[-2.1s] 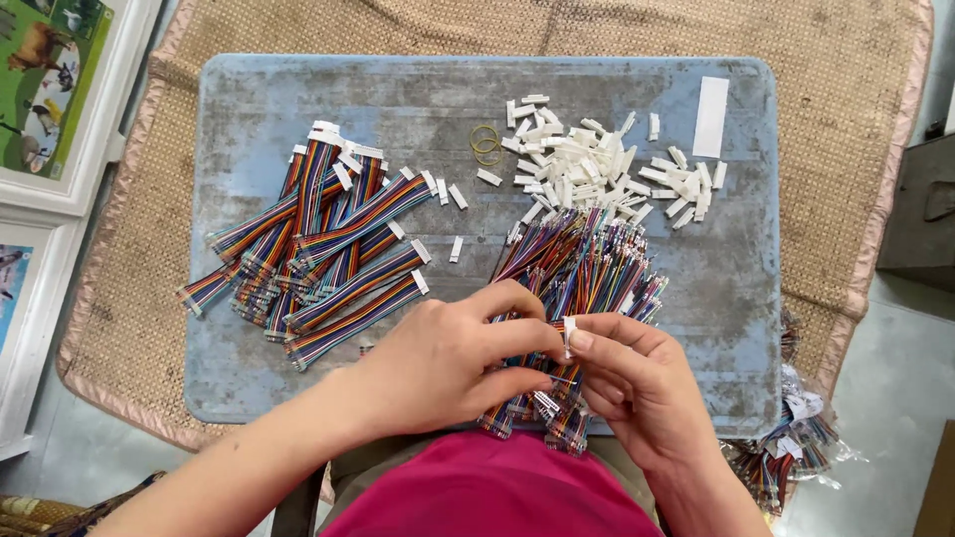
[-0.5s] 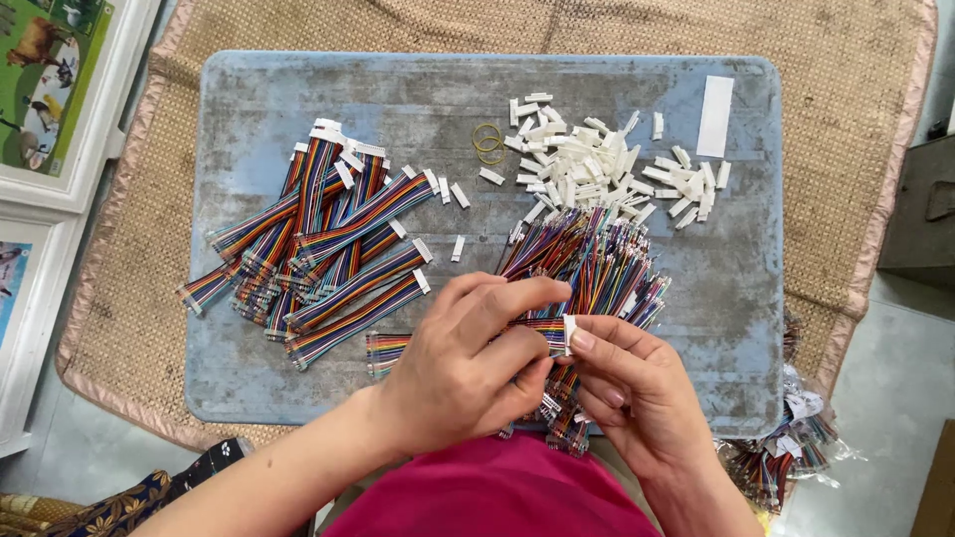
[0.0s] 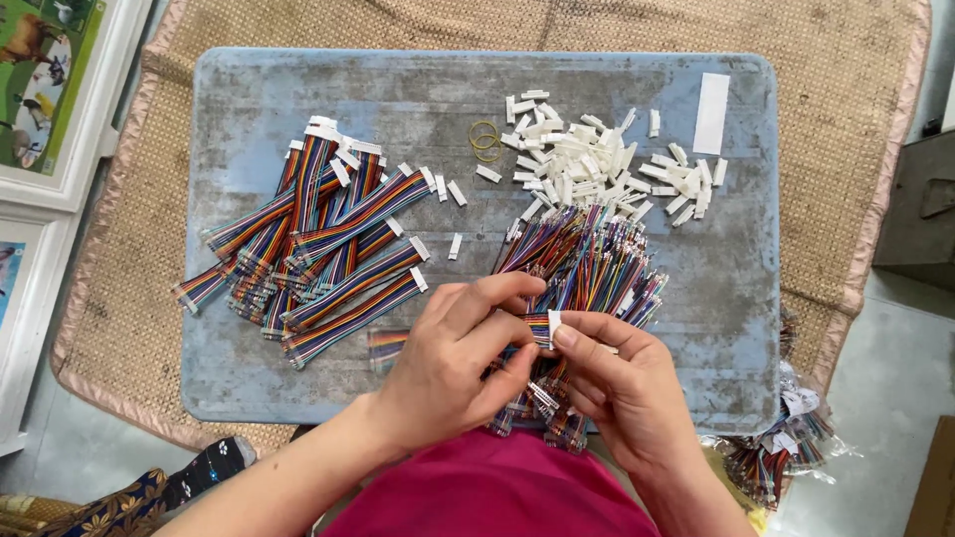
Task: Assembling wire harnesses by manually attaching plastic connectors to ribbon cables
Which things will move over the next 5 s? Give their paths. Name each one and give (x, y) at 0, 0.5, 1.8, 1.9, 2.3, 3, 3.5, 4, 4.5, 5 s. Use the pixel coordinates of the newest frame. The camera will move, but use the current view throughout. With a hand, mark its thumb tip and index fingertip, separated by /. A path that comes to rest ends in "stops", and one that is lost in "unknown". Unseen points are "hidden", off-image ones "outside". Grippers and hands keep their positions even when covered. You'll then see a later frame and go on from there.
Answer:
rainbow ribbon cable with white connector: (470, 339) (336, 275) stops
rainbow ribbon cable: hidden hidden (545, 308) (539, 304) (527, 311) (509, 400) (517, 396) (503, 369) (511, 395) (508, 384)
white plastic connector: hidden hidden hidden hidden hidden hidden hidden hidden (558, 331) (579, 340)
handful of white plastic connectors: hidden (705, 352) (599, 403) hidden hidden hidden hidden (602, 378) (605, 382) (611, 367)
left hand: (532, 346)/(526, 343) (549, 369)/(522, 335) (559, 328)/(580, 318) (547, 312)/(572, 309) (540, 289)/(555, 292) (577, 346)/(555, 386) (573, 352)/(571, 373) (552, 335)/(564, 342) (565, 370)/(580, 375) (555, 367)/(568, 375)
right hand: (561, 337)/(556, 325) (693, 288)/(665, 288) (544, 401)/(533, 417) (543, 401)/(570, 437) (539, 411)/(520, 426) (571, 324)/(561, 330) (579, 315)/(560, 323) (584, 310)/(557, 307) (569, 333)/(543, 298) (592, 327)/(586, 318)

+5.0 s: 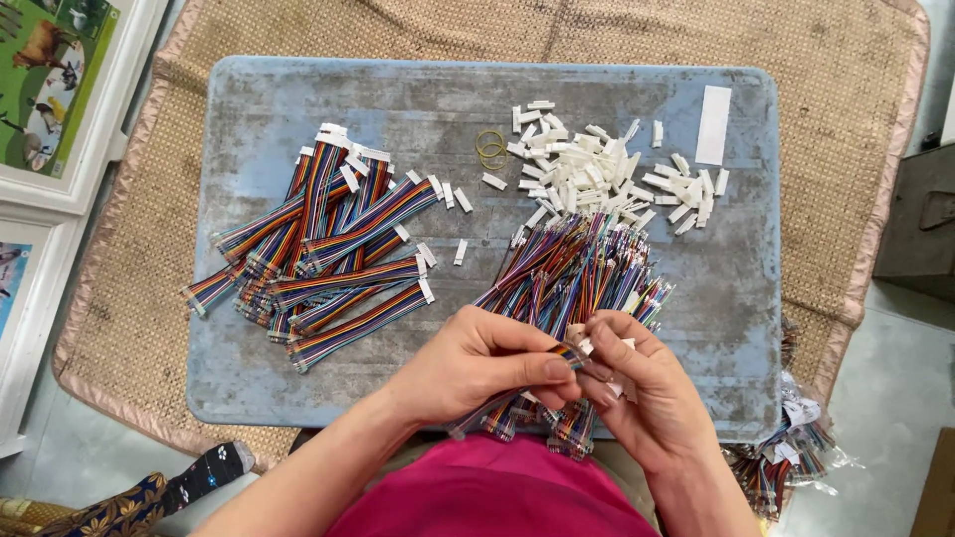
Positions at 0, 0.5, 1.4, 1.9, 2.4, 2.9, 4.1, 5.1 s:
rainbow ribbon cable: (516, 388) (496, 393) (472, 390) (470, 382) (471, 385) (470, 384) (469, 378) (476, 379)
white plastic connector: (585, 346) (566, 365) (577, 371) (574, 382) (575, 379) (574, 379) (567, 375) (568, 375)
handful of white plastic connectors: (616, 373) (614, 375) (638, 375) (632, 380) (631, 382) stops
left hand: (563, 371)/(575, 380) (558, 398)/(569, 409) (555, 397)/(539, 412) (551, 397)/(537, 410) (547, 398)/(534, 411) (552, 397)/(530, 410) (542, 382)/(541, 395) (537, 360)/(511, 382)
right hand: (598, 333)/(592, 325) (576, 390)/(564, 369) (585, 384)/(570, 368) (586, 389)/(571, 375) (584, 387)/(569, 373) (581, 389)/(566, 372) (567, 388)/(567, 370) (567, 384)/(562, 370)

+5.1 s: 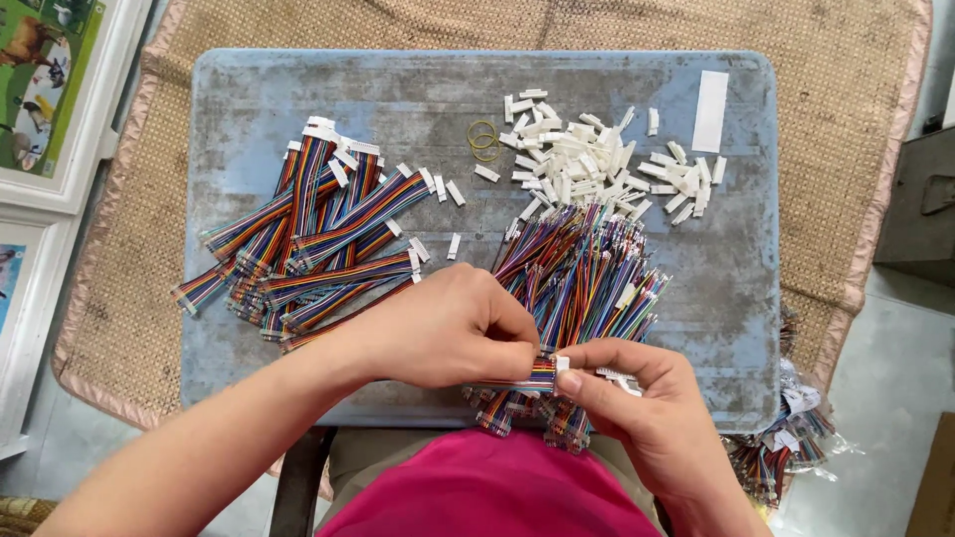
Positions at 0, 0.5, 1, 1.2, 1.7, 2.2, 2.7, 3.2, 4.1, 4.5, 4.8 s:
rainbow ribbon cable: (466, 379) (466, 367) (469, 359) (463, 356) (336, 286) stops
rainbow ribbon cable: hidden hidden hidden hidden hidden (619, 337) (617, 342) (752, 372) (584, 291) (552, 294) (537, 297)
white plastic connector: (561, 371) (562, 361) (563, 346) (556, 338) (483, 300) (415, 264) stops
handful of white plastic connectors: (621, 382) (615, 378) (616, 366) (609, 362) hidden hidden hidden (679, 435) (628, 396) (614, 395) (606, 400)
left hand: (529, 358)/(502, 380) (538, 366)/(503, 386) (544, 357)/(502, 367) (539, 351)/(504, 367) (500, 328)/(490, 299) (577, 391)/(576, 387) (581, 402)/(565, 382) (596, 412)/(616, 379) (593, 372)/(619, 353) (574, 322)/(587, 329) (550, 281)/(566, 287)
right hand: (561, 381)/(556, 366) (559, 370)/(558, 363) (563, 353)/(562, 346) (555, 347)/(555, 342) (660, 323)/(634, 347) (594, 386)/(592, 418) (600, 387)/(604, 419) (624, 435)/(594, 406) (574, 384)/(555, 377) (561, 390)/(565, 410) (553, 394)/(552, 405)

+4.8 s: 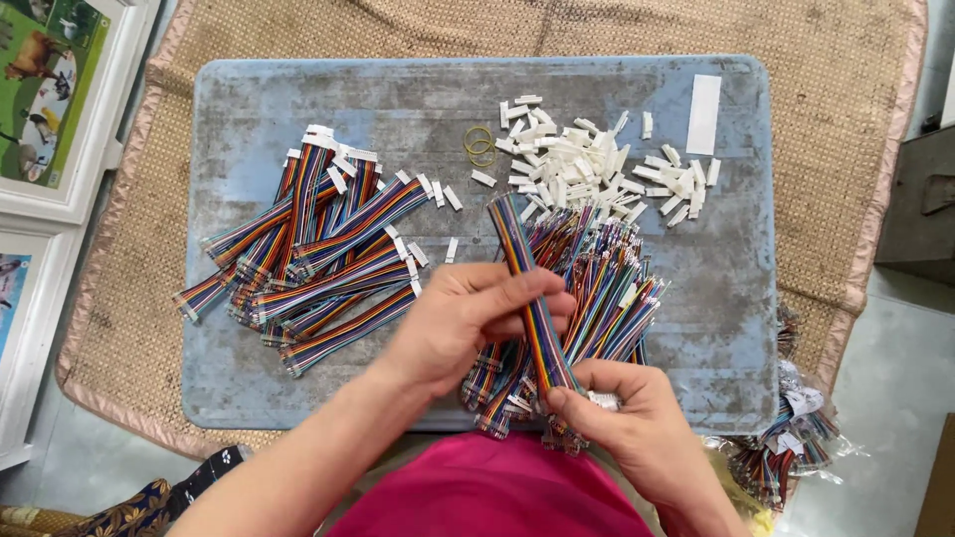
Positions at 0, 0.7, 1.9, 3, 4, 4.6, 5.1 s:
rainbow ribbon cable: (531, 298) (508, 385) (498, 401) (485, 386) (460, 394) stops
handful of white plastic connectors: (601, 400) hidden hidden (599, 363) (620, 384) stops
left hand: (542, 282)/(559, 288) (572, 355)/(561, 383) (568, 359)/(571, 381) (542, 378)/(553, 389) (538, 398)/(531, 414) stops
right hand: (549, 395)/(548, 405) (580, 321)/(567, 316) (581, 322)/(563, 324) (571, 376)/(562, 349) (573, 384)/(554, 369) stops

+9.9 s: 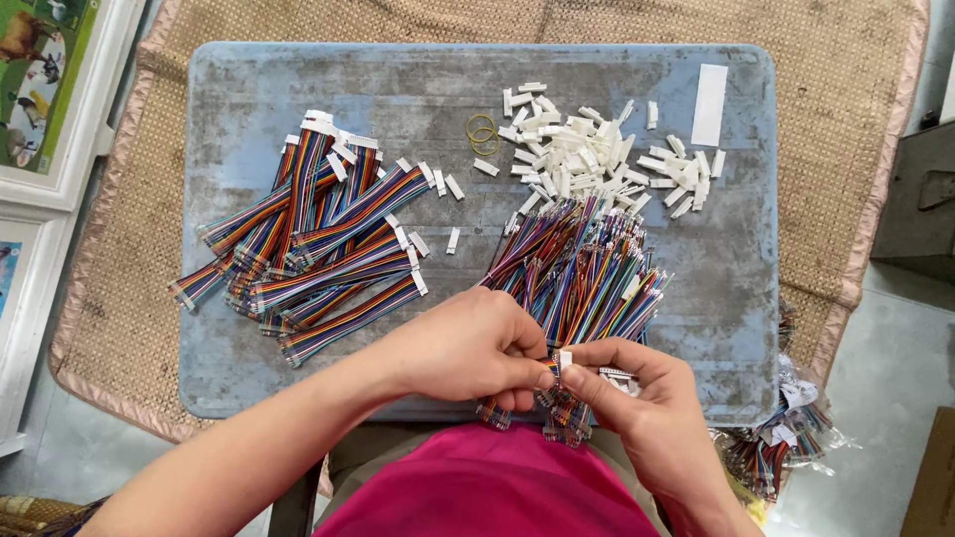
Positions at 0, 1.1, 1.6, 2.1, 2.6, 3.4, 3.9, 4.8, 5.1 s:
rainbow ribbon cable: (467, 373) (464, 364) (432, 317) (376, 239) stops
rainbow ribbon cable: hidden hidden hidden (604, 350) (606, 352) (584, 278) (582, 279) (545, 349) (533, 389)
white plastic connector: (564, 362) (564, 350) (521, 300) (439, 200) stops
handful of white plastic connectors: (618, 379) (614, 367) (628, 346) hidden hidden (625, 422) (624, 397) hidden hidden
left hand: (549, 381)/(530, 398) (542, 361)/(509, 370) (505, 309)/(500, 317) (567, 373)/(541, 383) (578, 403)/(534, 393) (583, 332)/(557, 344) (596, 339)/(613, 316) (597, 309)/(608, 315) (612, 367)/(576, 400)
right hand: (566, 374)/(565, 364) (564, 355)/(567, 349) (579, 333)/(566, 321) (652, 344)/(627, 368) (615, 366)/(605, 407) (623, 359)/(570, 382) (570, 381)/(592, 428) (586, 388)/(557, 371) (610, 322)/(587, 326)

